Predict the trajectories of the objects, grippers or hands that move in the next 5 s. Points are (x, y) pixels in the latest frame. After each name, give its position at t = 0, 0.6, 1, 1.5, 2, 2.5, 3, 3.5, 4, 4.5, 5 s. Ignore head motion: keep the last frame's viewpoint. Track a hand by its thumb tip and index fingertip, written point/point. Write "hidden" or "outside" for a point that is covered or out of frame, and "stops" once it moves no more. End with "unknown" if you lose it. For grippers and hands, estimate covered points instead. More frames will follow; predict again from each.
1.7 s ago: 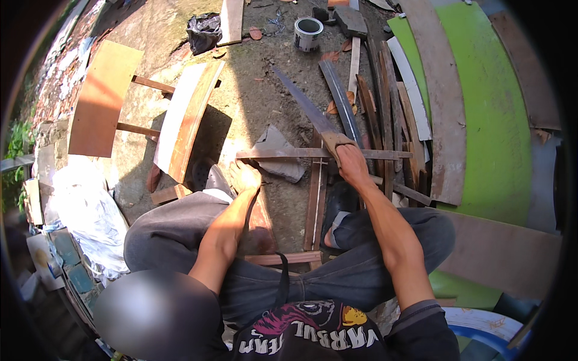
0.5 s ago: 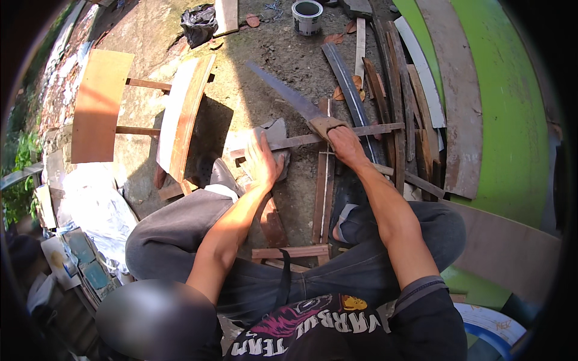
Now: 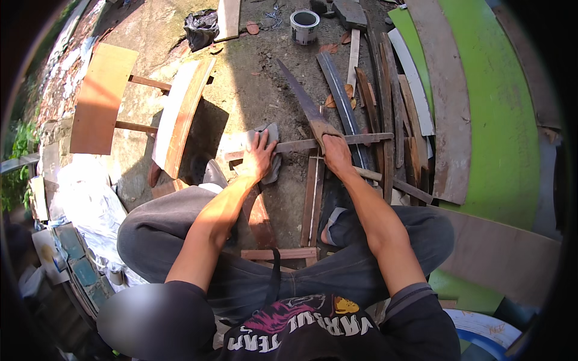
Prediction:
hand saw with wooden handle: (309, 106) (317, 96) (326, 114) (321, 111) (326, 117) (326, 120) (304, 145) (302, 151) (301, 148) (298, 154) (295, 151)
left hand: (275, 153)/(275, 138) (281, 162)/(270, 140) (282, 166)/(275, 145) (274, 157)/(276, 142) (281, 153)/(282, 148) (287, 148)/(281, 143) (291, 148)/(284, 142) (283, 148)/(285, 141) (282, 139)/(281, 135) (293, 134)/(285, 130) (291, 135)/(283, 135)
right hand: (328, 147)/(326, 143) (326, 142)/(330, 132) (328, 157)/(333, 147) (319, 154)/(326, 145) (321, 154)/(330, 146) (319, 150)/(329, 145) (312, 173)/(305, 182) (307, 185)/(300, 188) (312, 182)/(304, 187) (299, 185)/(296, 189) (304, 189)/(298, 195)

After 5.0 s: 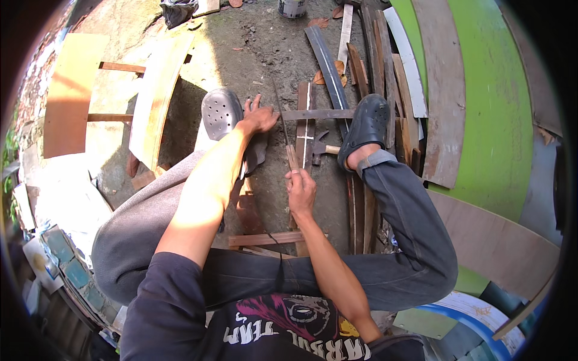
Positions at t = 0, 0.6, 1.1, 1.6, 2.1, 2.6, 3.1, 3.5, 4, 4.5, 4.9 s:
hand saw with wooden handle: (285, 132) (288, 131) (289, 131) (286, 136) (288, 144) (285, 140) (288, 137) (289, 138) (289, 130) (284, 124) (290, 125)
left hand: (280, 114)/(271, 113) (283, 112)/(273, 111) (281, 112)/(270, 112) (282, 113)/(273, 112) (283, 112)/(274, 113) (269, 116)/(268, 103) stops
right hand: (296, 172)/(288, 179) (294, 170)/(289, 179) (293, 170)/(287, 180) (297, 178)/(291, 188) (299, 181)/(294, 192) (298, 178)/(292, 190) (295, 175)/(291, 186) (300, 177)/(294, 188) (300, 172)/(293, 183) (294, 164)/(289, 175) (300, 168)/(294, 179)

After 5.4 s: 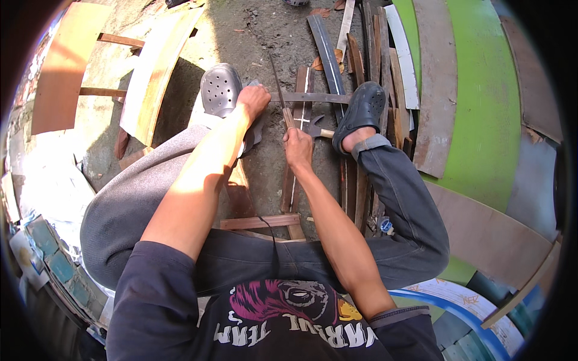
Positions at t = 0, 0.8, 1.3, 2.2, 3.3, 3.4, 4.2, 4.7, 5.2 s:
hand saw with wooden handle: (283, 101) (283, 113) (287, 115) (272, 156) (289, 130) (292, 145) (287, 134) (286, 151) (294, 158)
right hand: (293, 134)/(288, 146) (287, 151)/(282, 162) (296, 151)/(290, 165) (273, 199)/(274, 209) (298, 169)/(299, 147) (300, 185)/(301, 161) (293, 176)/(293, 153) (285, 189)/(288, 165) (300, 204)/(305, 175)

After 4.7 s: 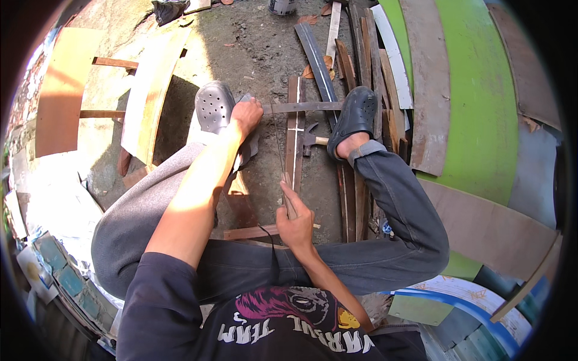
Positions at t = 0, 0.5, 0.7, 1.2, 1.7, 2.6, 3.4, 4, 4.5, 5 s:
hand saw with wooden handle: (282, 162) (289, 170) (282, 129) (278, 118) (277, 126) (278, 116) (280, 134) (277, 119) (277, 124) (278, 135)
right hand: (283, 200)/(284, 176) (297, 214)/(301, 186) (286, 170)/(292, 146) (286, 155)/(291, 133) (285, 171)/(289, 147) (283, 154)/(288, 132) (283, 174)/(288, 151) (281, 161)/(286, 138) (283, 165)/(287, 139) (284, 176)/(288, 150)

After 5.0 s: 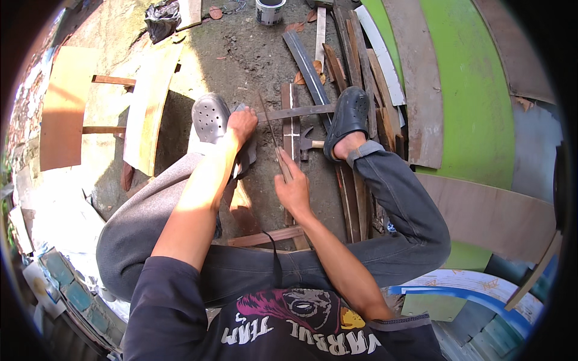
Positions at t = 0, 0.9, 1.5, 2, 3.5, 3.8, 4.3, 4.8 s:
hand saw with wooden handle: (275, 141) (276, 144) (284, 175) (282, 171) (271, 115) (279, 163) (278, 155) (275, 142)
right hand: (283, 180)/(285, 155) (286, 183)/(288, 159) (291, 214)/(293, 187) (293, 215)/(294, 190) (281, 144)/(284, 141) (287, 189)/(289, 183) (286, 177)/(289, 172) (282, 160)/(285, 156)

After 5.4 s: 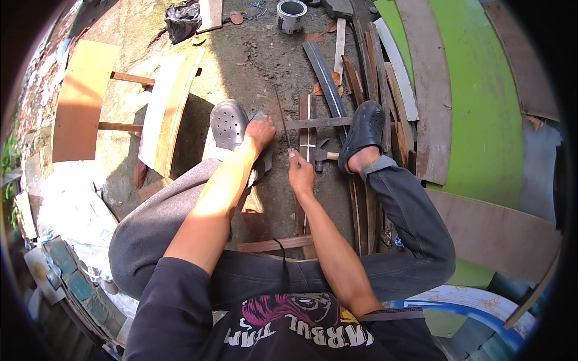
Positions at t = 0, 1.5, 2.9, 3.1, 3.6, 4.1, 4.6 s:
hand saw with wooden handle: (287, 135) (289, 157) (288, 155) (291, 173) (290, 167) (291, 158) (287, 150)
right hand: (294, 159)/(296, 156) (298, 180)/(298, 177) (297, 181)/(298, 180) (298, 193)/(299, 190) (297, 186)/(298, 184) (298, 175)/(298, 175) (296, 168)/(295, 172)

